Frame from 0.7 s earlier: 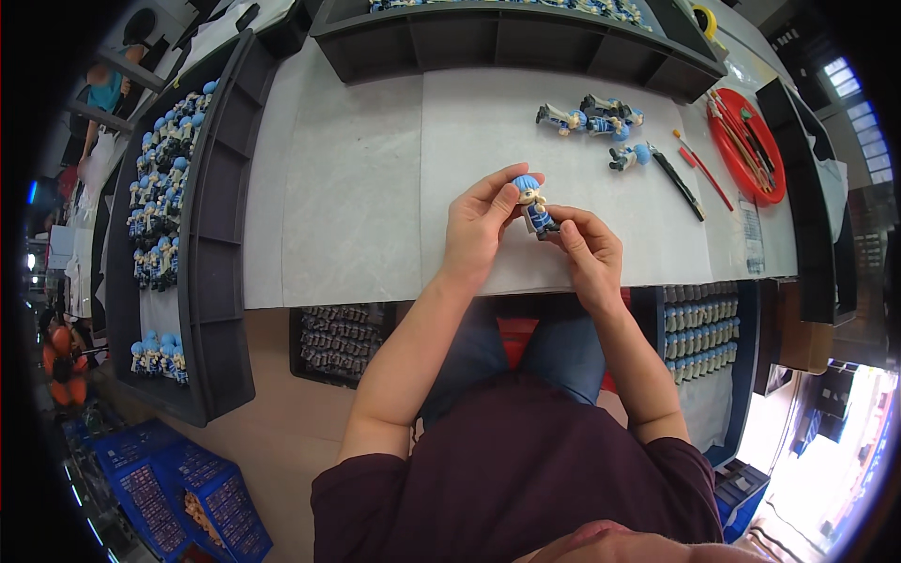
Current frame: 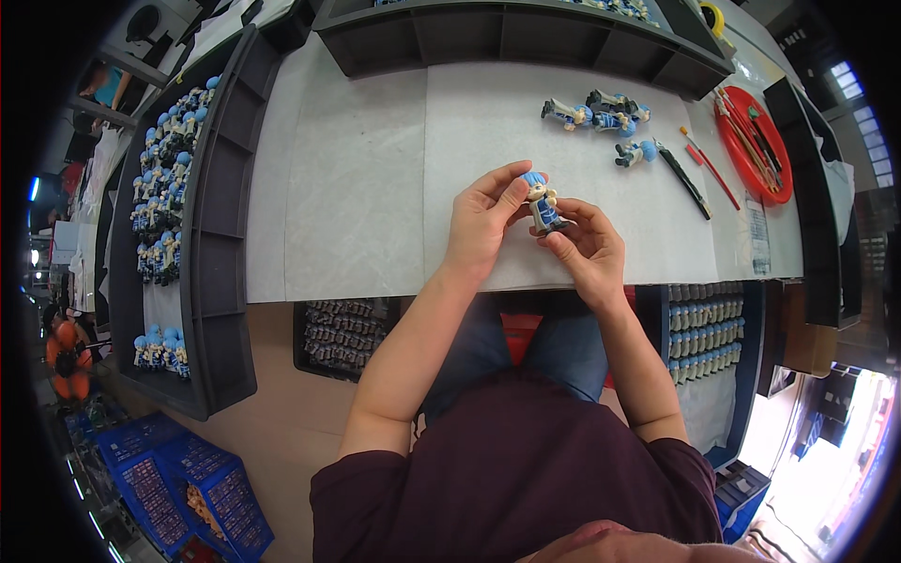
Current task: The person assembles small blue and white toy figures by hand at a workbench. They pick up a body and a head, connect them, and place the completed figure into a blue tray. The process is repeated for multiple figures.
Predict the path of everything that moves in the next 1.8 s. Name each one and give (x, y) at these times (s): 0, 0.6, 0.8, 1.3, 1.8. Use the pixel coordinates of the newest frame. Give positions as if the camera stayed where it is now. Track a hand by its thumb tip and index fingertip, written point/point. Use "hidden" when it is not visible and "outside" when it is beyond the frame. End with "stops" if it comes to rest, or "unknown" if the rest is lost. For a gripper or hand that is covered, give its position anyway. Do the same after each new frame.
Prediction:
left hand: (519, 179)/(531, 167) (524, 184)/(531, 167) (524, 184)/(531, 166) (528, 193)/(529, 168) (527, 196)/(530, 164)
right hand: (548, 237)/(556, 202) (548, 235)/(562, 196) (550, 237)/(566, 196) (550, 236)/(575, 192) (554, 230)/(576, 192)

